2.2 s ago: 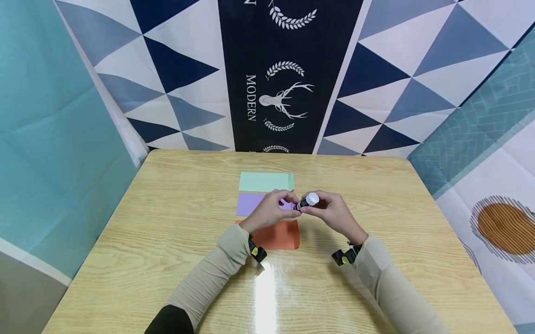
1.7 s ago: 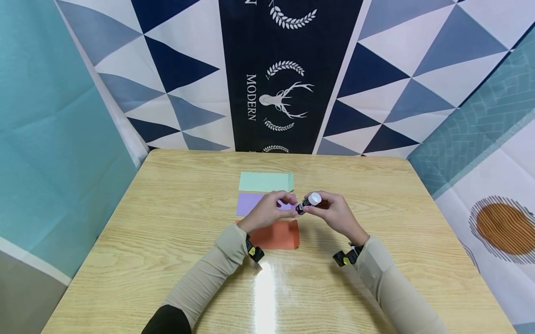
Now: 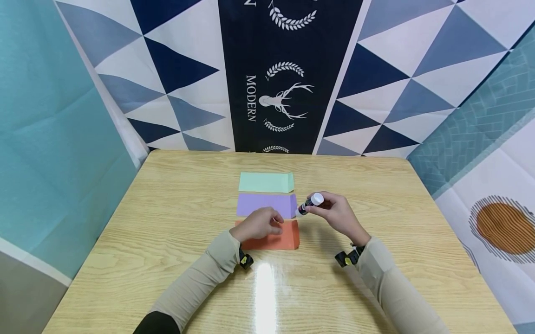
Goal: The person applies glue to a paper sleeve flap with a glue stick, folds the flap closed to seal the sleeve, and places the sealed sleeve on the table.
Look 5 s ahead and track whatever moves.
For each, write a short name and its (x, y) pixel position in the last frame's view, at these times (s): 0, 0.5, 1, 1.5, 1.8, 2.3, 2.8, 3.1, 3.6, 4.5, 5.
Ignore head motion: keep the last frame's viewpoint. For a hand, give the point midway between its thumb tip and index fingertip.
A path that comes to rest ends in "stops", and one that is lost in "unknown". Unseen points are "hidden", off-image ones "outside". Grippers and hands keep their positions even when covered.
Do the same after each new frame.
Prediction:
black and white glue stick: (311, 203) (311, 203) (311, 203) (312, 202) (310, 202) (307, 204) (300, 211) (297, 214) (295, 217) (296, 230) (293, 216)
right hand: (315, 205) (314, 205) (314, 205) (315, 204) (315, 204) (311, 205) (304, 214) (302, 216) (299, 218) (301, 233) (297, 219)

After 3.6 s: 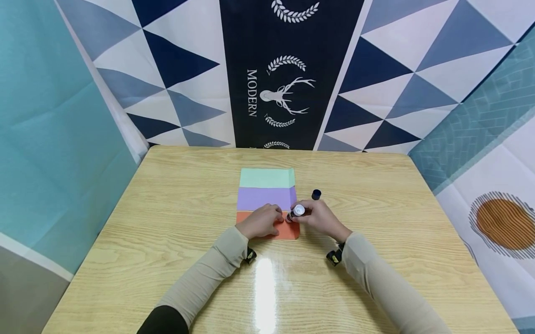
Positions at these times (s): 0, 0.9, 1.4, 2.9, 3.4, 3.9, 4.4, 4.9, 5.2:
black and white glue stick: (296, 213) (297, 226) (294, 212) (293, 213) (294, 228) (292, 211) (294, 222) (297, 229) (300, 223)
right hand: (300, 214) (302, 229) (298, 215) (296, 217) (297, 234) (295, 214) (297, 224) (302, 233) (305, 225)

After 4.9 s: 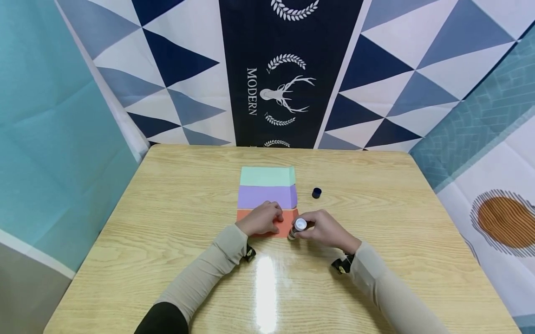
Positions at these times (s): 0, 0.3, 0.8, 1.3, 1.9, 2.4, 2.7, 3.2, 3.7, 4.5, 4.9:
black and white glue stick: (298, 227) (300, 221) (303, 215) (308, 208) (316, 202) (320, 198) (322, 198) stops
left hand: (290, 228) (290, 228) (290, 226) (290, 226) (291, 226) (291, 224) (294, 223) (298, 219) (302, 217) (307, 223) (306, 222)
right hand: (302, 232) (305, 223) (308, 217) (311, 211) (320, 205) (324, 200) (327, 201) stops

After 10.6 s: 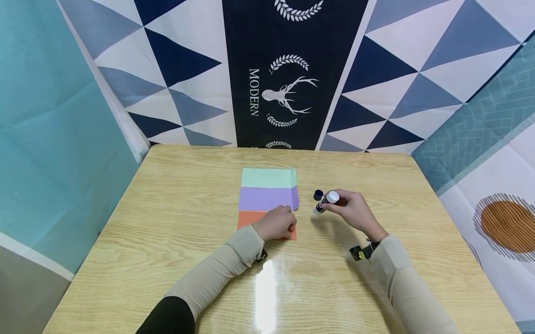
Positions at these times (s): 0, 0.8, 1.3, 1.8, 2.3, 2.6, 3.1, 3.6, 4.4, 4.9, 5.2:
left hand: (299, 234) (297, 227) (296, 232) (300, 234) (297, 232) (297, 220) (293, 207) (291, 204) stops

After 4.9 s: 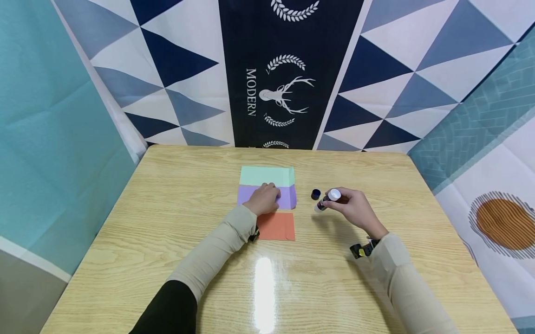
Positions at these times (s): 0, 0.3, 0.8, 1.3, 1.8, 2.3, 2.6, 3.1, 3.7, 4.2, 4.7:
black and white glue stick: (329, 199) (329, 199) (330, 197) (326, 195) (318, 189) (311, 185) (304, 184) (297, 185) (292, 184) (291, 188) (290, 198)

